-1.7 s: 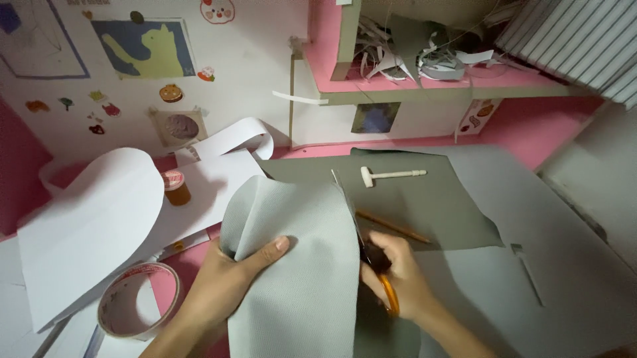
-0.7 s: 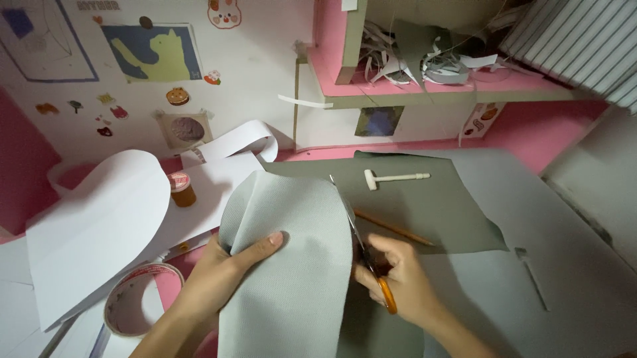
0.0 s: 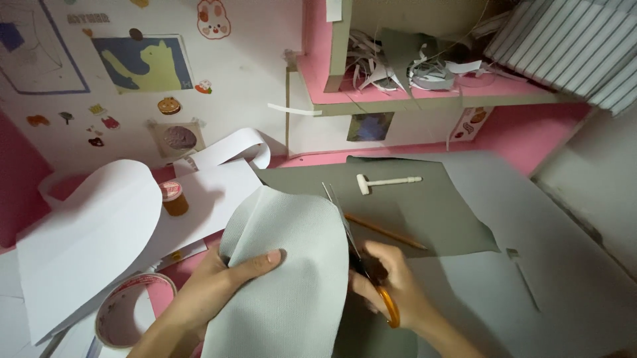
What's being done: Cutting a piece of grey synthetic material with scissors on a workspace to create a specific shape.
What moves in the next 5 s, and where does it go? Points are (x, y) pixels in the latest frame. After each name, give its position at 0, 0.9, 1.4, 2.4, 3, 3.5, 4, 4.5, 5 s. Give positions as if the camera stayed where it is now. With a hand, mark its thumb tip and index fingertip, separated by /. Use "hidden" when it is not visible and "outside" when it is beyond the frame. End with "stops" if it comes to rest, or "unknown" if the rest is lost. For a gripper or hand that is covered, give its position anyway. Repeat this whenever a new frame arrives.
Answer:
light grey synthetic fabric piece: (285, 271) (274, 274) (265, 274) (256, 269) (264, 275) (261, 274) (256, 279) (260, 282) (263, 283)
left hand: (279, 253)/(283, 242) (272, 254)/(270, 238) (263, 247)/(265, 238) (251, 233)/(254, 226) (264, 246)/(266, 241) (261, 244)/(262, 233) (259, 243)/(261, 233) (264, 249)/(265, 239) (267, 251)/(270, 241)
right hand: (341, 273)/(356, 281) (337, 277)/(361, 285) (333, 279)/(358, 285) (329, 280)/(351, 286) (345, 285)/(365, 291) (343, 279)/(368, 287) (344, 279)/(364, 288) (338, 281)/(371, 287) (339, 282)/(365, 287)

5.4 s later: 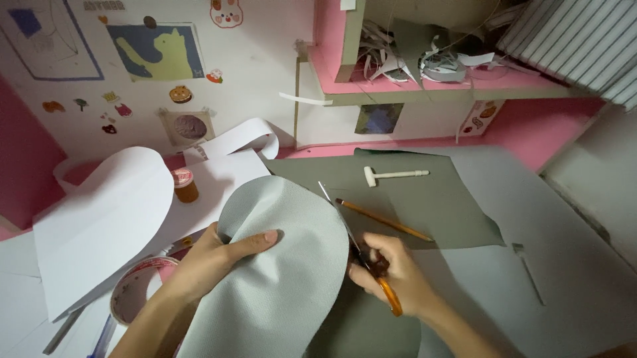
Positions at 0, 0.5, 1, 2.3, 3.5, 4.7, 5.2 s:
right hand: (347, 269)/(378, 271) (342, 268)/(369, 276) (344, 267)/(363, 273) (342, 267)/(368, 273) (345, 264)/(372, 272) (347, 271)/(375, 273) (348, 272)/(365, 276)

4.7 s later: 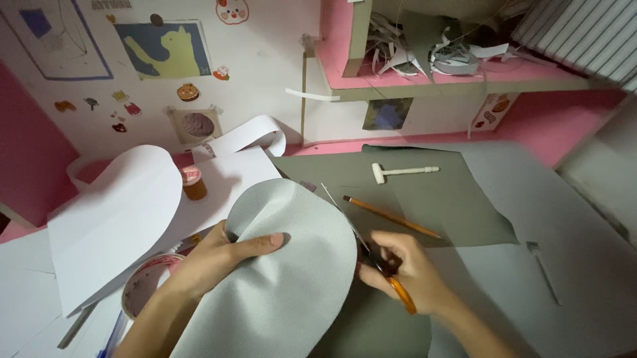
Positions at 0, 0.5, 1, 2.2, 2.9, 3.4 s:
light grey synthetic fabric piece: (276, 268) (272, 269) (268, 270) (266, 278) stops
right hand: (355, 270)/(384, 272) (357, 271)/(374, 275) (356, 270)/(376, 275) (353, 276)/(391, 269) (349, 279)/(389, 271) (350, 277)/(372, 279)

